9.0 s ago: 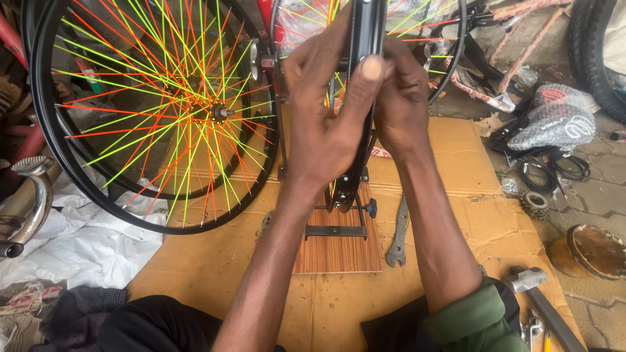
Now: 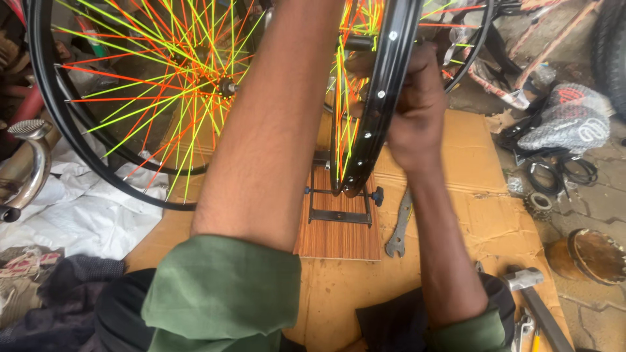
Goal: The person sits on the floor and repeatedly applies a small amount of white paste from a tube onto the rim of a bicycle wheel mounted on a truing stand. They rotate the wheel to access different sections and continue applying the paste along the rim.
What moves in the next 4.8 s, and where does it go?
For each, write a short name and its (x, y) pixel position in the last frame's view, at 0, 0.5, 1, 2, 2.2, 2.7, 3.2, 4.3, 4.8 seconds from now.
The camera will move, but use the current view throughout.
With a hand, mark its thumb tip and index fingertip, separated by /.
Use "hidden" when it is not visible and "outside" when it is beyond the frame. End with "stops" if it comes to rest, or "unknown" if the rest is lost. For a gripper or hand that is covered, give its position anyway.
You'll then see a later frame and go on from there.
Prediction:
black bicycle wheel with neon spokes: (372, 68) (374, 70) (361, 131) (342, 176) (341, 174) (344, 173) (353, 151) (355, 134) (356, 130)
round silver spoke key: hidden hidden (418, 181) (364, 240) (364, 240) (361, 240) (361, 239) (411, 185) (402, 187)
right hand: (355, 112)/(382, 85) (373, 92)/(379, 85) (406, 181)/(414, 187) (350, 233)/(358, 237) (349, 233)/(359, 236) (346, 235)/(358, 239) (344, 235)/(357, 234) (396, 187)/(391, 191) (393, 189)/(389, 187)

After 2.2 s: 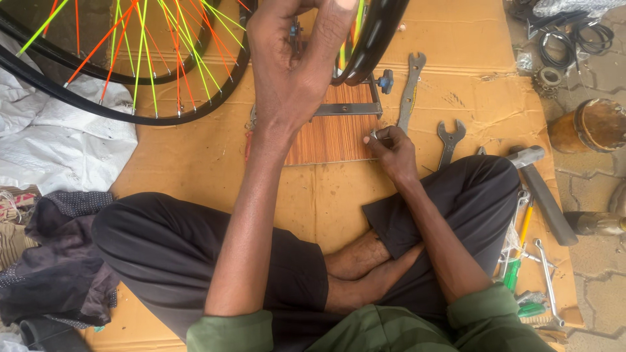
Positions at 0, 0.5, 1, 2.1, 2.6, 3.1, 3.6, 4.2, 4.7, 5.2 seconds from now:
black bicycle wheel with neon spokes: (366, 31) (370, 29) (375, 4) outside outside outside outside outside outside outside
round silver spoke key: (375, 135) (372, 136) (372, 134) (431, 61) (420, 64) (422, 67) (424, 68) (425, 70) (397, 100) (378, 126)
left hand: (346, 5)/(344, 1) outside outside (346, 78)/(335, 49) (360, 128)/(330, 60) (361, 126)/(339, 73) (360, 125)/(339, 75) (360, 128)/(339, 79) (379, 85)/(332, 1) outside
right hand: (358, 129)/(369, 132) (354, 133)/(368, 135) (352, 133)/(366, 130) (414, 65)/(405, 74) (411, 67)/(403, 68) (414, 70)/(405, 69) (412, 71)/(399, 79) (416, 71)/(407, 79) (393, 96)/(385, 102) (366, 118)/(363, 125)

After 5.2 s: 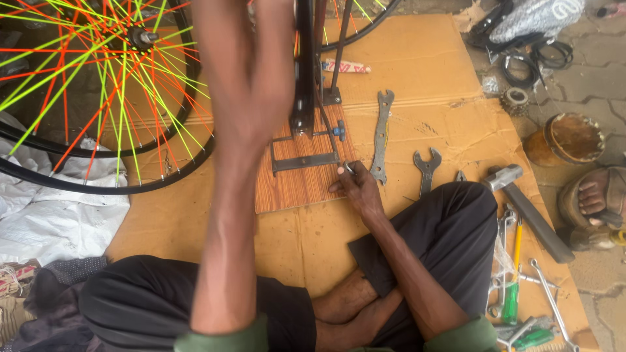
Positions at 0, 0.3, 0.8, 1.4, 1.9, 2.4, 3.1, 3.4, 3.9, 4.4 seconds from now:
black bicycle wheel with neon spokes: (303, 53) (295, 57) (295, 59) (293, 58) (294, 52) (292, 57) (286, 53) (284, 55) (288, 55) outside
round silver spoke key: (348, 167) (347, 168) (345, 168) (343, 167) (343, 166) (343, 166) (357, 151) (363, 144) (374, 115) (324, 38)
left hand: (285, 2)/outside (241, 98)/(265, 96) (280, 123)/(269, 107) (302, 126)/(285, 124) (298, 105)/(284, 108) (296, 128)/(282, 118) (305, 134)/(296, 119) (304, 131)/(296, 120) (302, 134)/(299, 126) (299, 92)/(269, 52)
right hand: (335, 161)/(336, 167) (333, 163)/(335, 169) (333, 164)/(336, 172) (331, 165)/(334, 172) (332, 164)/(336, 170) (332, 166)/(337, 171) (355, 155)/(350, 163) (357, 149)/(367, 145) (363, 131)/(387, 95) (315, 68)/(328, 16)

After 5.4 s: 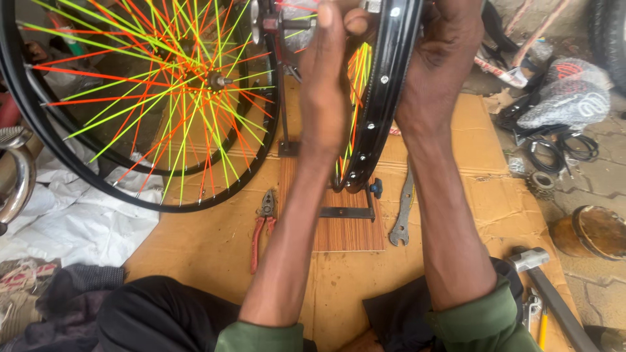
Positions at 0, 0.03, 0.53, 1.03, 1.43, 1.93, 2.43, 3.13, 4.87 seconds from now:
black bicycle wheel with neon spokes: (378, 66) (379, 64) (374, 69) (377, 65) (382, 58) (378, 62) (377, 66) (379, 58) (373, 86)
round silver spoke key: (373, 6) (374, 3) hidden hidden hidden (371, 29) (398, 20) (437, 6) hidden
left hand: (338, 8)/(376, 16) (333, 1)/(380, 15) outside/(360, 0) (390, 140)/(355, 72) (405, 97)/(368, 14) (345, 60)/(373, 27) (332, 14)/(357, 7) (381, 89)/(362, 39) unknown
right hand: (379, 12)/outside (382, 8)/outside (378, 34)/(402, 29) (382, 90)/(410, 51) (398, 32)/(386, 20) (359, 39)/(399, 31) (363, 40)/(396, 12) (447, 7)/(441, 6) (403, 41)/(414, 25)

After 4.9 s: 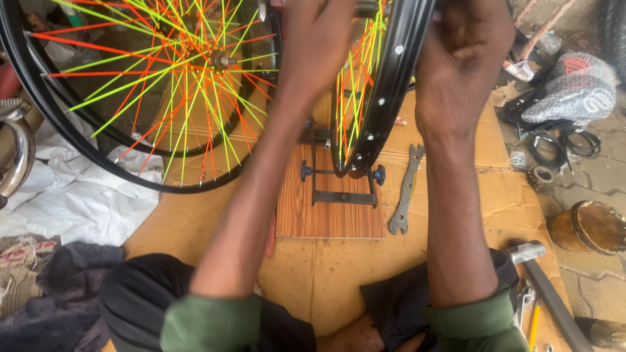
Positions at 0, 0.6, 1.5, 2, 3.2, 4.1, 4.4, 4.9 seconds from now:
black bicycle wheel with neon spokes: (379, 61) (392, 39) (384, 58) (380, 51) (410, 22) (392, 53) (380, 59) (376, 54)
right hand: (411, 13)/outside (411, 14)/(394, 8) (389, 47)/(400, 42) (378, 28)/(411, 6) outside/(463, 22) (406, 34)/(401, 10) (420, 4)/(433, 24) (426, 4)/(415, 16)

